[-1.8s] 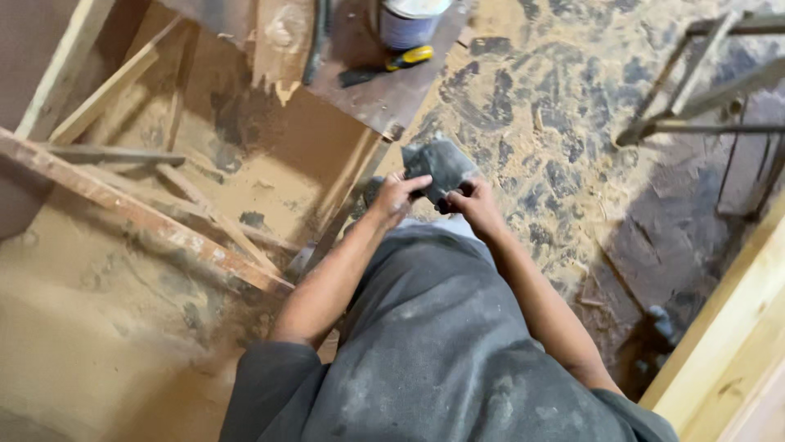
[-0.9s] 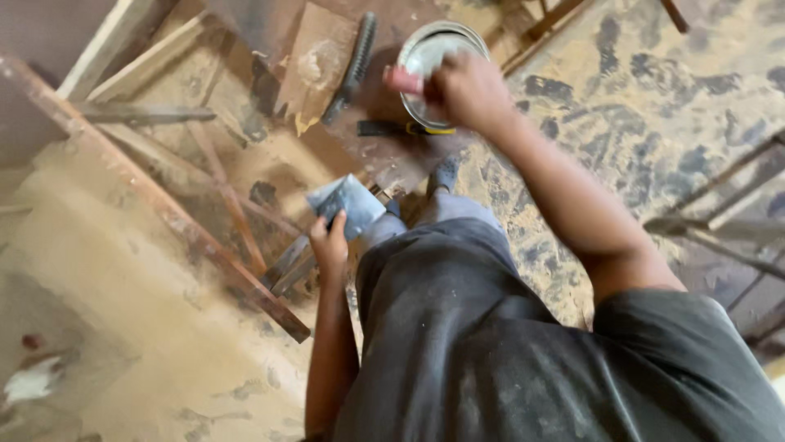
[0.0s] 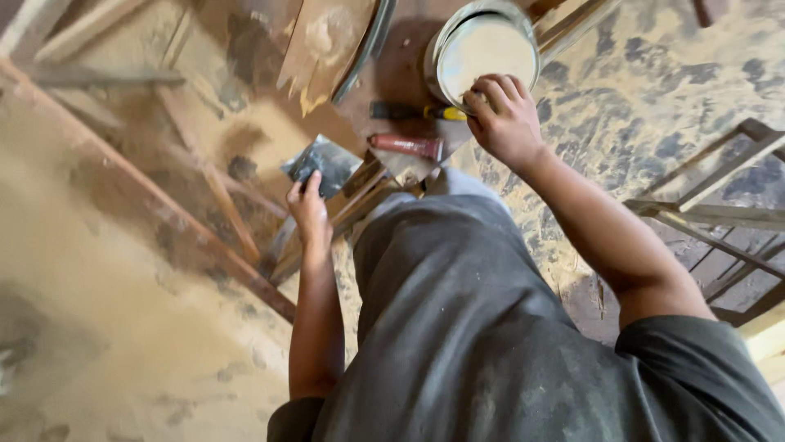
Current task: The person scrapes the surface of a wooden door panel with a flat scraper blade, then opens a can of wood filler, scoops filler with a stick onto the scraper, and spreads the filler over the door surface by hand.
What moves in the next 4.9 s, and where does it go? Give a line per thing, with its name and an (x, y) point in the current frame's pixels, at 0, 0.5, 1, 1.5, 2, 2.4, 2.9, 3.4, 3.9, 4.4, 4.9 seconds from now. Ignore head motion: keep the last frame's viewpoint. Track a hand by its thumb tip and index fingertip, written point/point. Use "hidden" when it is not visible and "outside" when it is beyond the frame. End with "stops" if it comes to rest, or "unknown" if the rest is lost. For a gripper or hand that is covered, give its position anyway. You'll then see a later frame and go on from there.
flat metal scraper blade: (326, 166) (322, 160) (323, 162) (366, 38) outside (528, 14) (519, 23) (517, 34) outside (452, 28) (504, 49)
flat metal scraper blade: hidden hidden hidden hidden outside (484, 1) (478, 8) (477, 20) hidden hidden hidden
round metal can lid: (488, 61) (398, 7) outside stops
metal can of wood filler: (478, 56) (478, 56) (478, 56) (478, 56) (484, 71) (504, 103) (507, 106) (516, 111) (491, 79) (484, 62) (484, 62)
flat wooden stick: hidden hidden (476, 72) (471, 53) (495, 61) (483, 99) (486, 107) (475, 110) (514, 108) (554, 101) (573, 100)
left hand: (315, 171)/(317, 167) (313, 159)/(314, 155) (312, 161)/(316, 160) (348, 43)/(360, 38) outside (519, 17)/(500, 47) (510, 28)/(496, 53) (509, 38)/(494, 58) outside/(458, 13) (436, 26)/(433, 43) (483, 52)/(491, 63)
right hand: (471, 113)/(466, 89) outside (400, 42)/(390, 41) (474, 78)/(477, 75) (501, 95)/(504, 96) (492, 120)/(495, 124) (495, 128)/(498, 132) (484, 135)/(485, 129) (547, 139)/(545, 133) (596, 147)/(592, 136) (626, 156)/(621, 134)

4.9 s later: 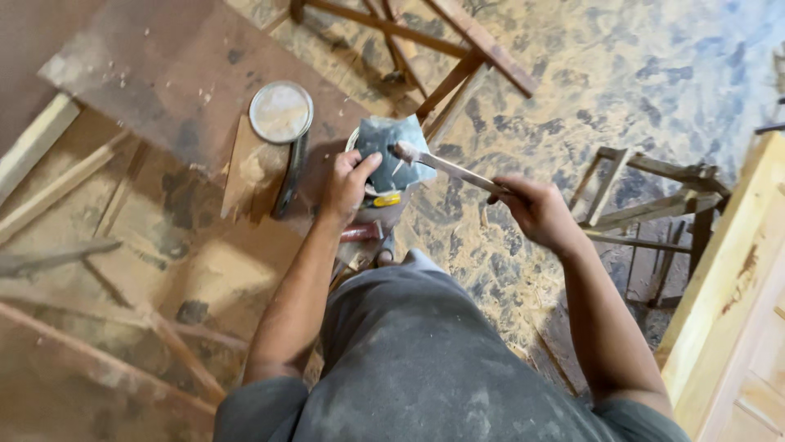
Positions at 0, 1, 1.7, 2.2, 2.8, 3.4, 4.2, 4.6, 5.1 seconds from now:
flat metal scraper blade: (392, 151) (410, 130) (369, 119) (366, 123) (351, 132) (386, 127) (391, 117) (403, 114) (314, 158)
metal can of wood filler: (379, 166) (379, 166) (395, 169) (395, 172) (374, 165) stops
flat wooden stick: (451, 171) (496, 140) (377, 174) (397, 190) (445, 159) (451, 119) (477, 121) (499, 108) (439, 156)
left hand: (379, 156)/(387, 162) (390, 131)/(397, 137) (355, 111)/(360, 130) (354, 119)/(358, 136) (337, 126)/(344, 131) (373, 124)/(380, 121) (375, 113)/(385, 115) (384, 114)/(393, 117) (294, 167)/(296, 160)
right hand: (502, 197)/(492, 184) (548, 179)/(545, 167) (392, 174)/(398, 177) (417, 184)/(427, 185) (499, 167)/(493, 164) (502, 157)/(494, 147) (542, 159)/(528, 152) (561, 147)/(550, 135) (479, 158)/(480, 151)

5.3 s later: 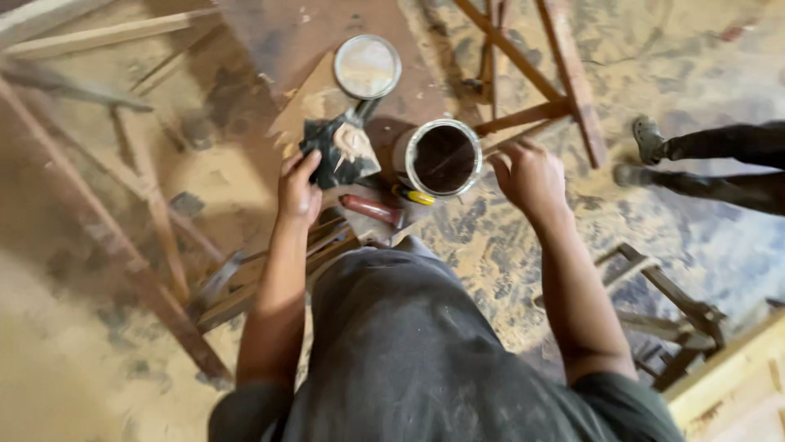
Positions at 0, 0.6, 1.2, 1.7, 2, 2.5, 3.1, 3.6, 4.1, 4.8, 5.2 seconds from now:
flat metal scraper blade: (341, 150) (309, 218) (383, 267) (353, 267) (351, 251) (340, 181) stops
flat metal scraper blade: hidden hidden hidden (426, 348) (409, 383) (393, 373) (376, 383) (373, 391) (415, 414) outside outside
red hardener tube: (372, 210) (372, 210) (372, 210) (372, 210) (372, 210) (372, 210) (372, 210) (373, 232) (411, 334) outside outside
flat wooden stick: (493, 150) (436, 153) stops
left hand: (317, 154)/(322, 145) (286, 224)/(293, 218) (371, 257)/(381, 261) (346, 256)/(358, 252) (356, 240)/(364, 236) (340, 168)/(342, 177) (371, 211)/(376, 201) (371, 234)/(382, 204) (413, 331)/(439, 327) outside outside
right hand: (491, 159)/(496, 153) (358, 229)/(356, 231) (416, 246)/(399, 243) (447, 335)/(444, 331) (413, 374)/(425, 364) (404, 366)/(409, 360) (388, 379)/(392, 372) (387, 390)/(386, 381) (418, 421)/(428, 408) outside outside

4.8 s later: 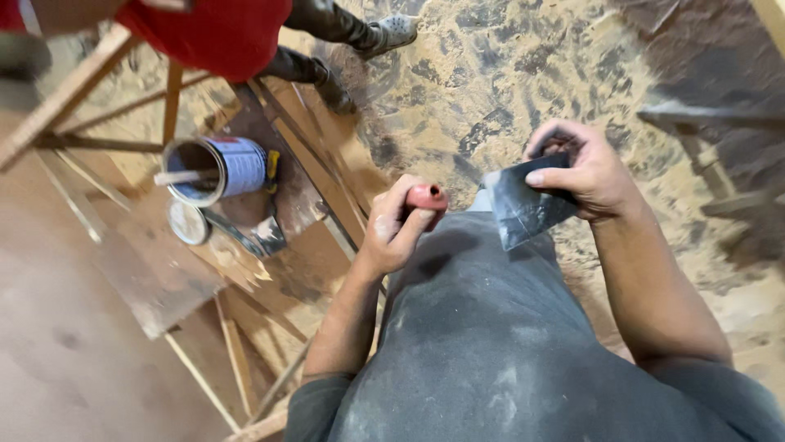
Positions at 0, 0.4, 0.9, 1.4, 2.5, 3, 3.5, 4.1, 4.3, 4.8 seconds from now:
flat metal scraper blade: (531, 200) (502, 224) (527, 195) (521, 211) (510, 189) (494, 184) (476, 184) (482, 170) (477, 183) (451, 197)
red hardener tube: (426, 201) (429, 204) (428, 211) (426, 225) (399, 214) (367, 198) (388, 200) (303, 190) (297, 182) (279, 194)
left hand: (434, 209)/(434, 200) (433, 212)/(425, 195) (434, 212)/(437, 198) (431, 227)/(434, 219) (430, 222)/(425, 213) (427, 202)/(418, 195) (425, 188)/(423, 182) (289, 165)/(263, 155) (277, 170)/(245, 159) (259, 188)/(238, 204)
right hand: (532, 180)/(534, 158) (502, 209)/(498, 199) (536, 190)/(531, 175) (516, 206)/(506, 200) (491, 176)/(472, 169) (486, 167)/(475, 158) (479, 165)/(473, 156) (485, 154)/(480, 143) (479, 167)/(477, 161) (451, 183)/(449, 173)

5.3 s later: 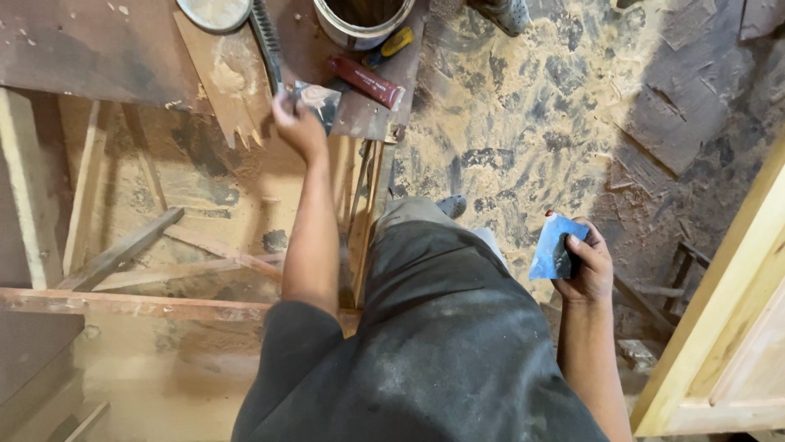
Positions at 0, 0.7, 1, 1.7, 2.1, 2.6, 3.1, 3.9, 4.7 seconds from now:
flat metal scraper blade: (314, 106) (319, 97) (319, 96) (339, 149) (458, 187) (632, 272) (677, 322) (681, 271) (691, 322)
flat metal scraper blade: (558, 247) (544, 242) (543, 247) (543, 248) (570, 268) (712, 377) (754, 390) (761, 316) (728, 381)
left hand: (298, 95)/(286, 77) (314, 94)/(316, 112) (315, 94)/(309, 115) (331, 146)/(324, 135) (448, 167)/(469, 161) (634, 250)/(645, 258) (679, 306)/(685, 313) (688, 249)/(697, 260) (703, 310)/(706, 318)
right hand: (570, 239)/(571, 228) (556, 233)/(554, 220) (553, 238)/(550, 225) (549, 247)/(543, 223) (579, 268)/(573, 241) (719, 375)/(721, 366) (764, 407)/(754, 395) (774, 339)/(753, 330) (761, 393)/(747, 382)

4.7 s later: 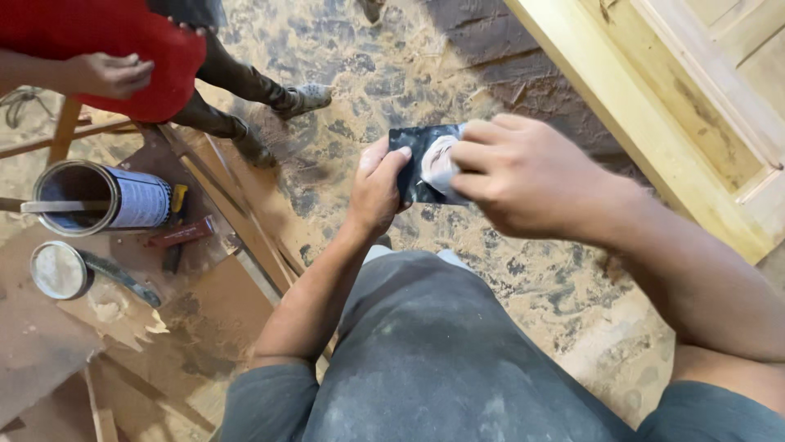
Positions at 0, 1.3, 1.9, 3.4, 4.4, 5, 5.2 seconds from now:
flat metal scraper blade: (428, 165) (603, 209) (672, 244) (666, 318) (719, 312) outside outside
flat metal scraper blade: (451, 182) (682, 209) (729, 268) outside outside outside outside
left hand: (408, 152)/(424, 153) (591, 190)/(604, 194) (668, 223)/(672, 232) (634, 314)/(645, 309) (694, 304)/(701, 300) outside/(784, 238) outside
right hand: (481, 162)/(464, 166) (692, 239)/(686, 229) (757, 289)/(754, 283) outside outside outside outside

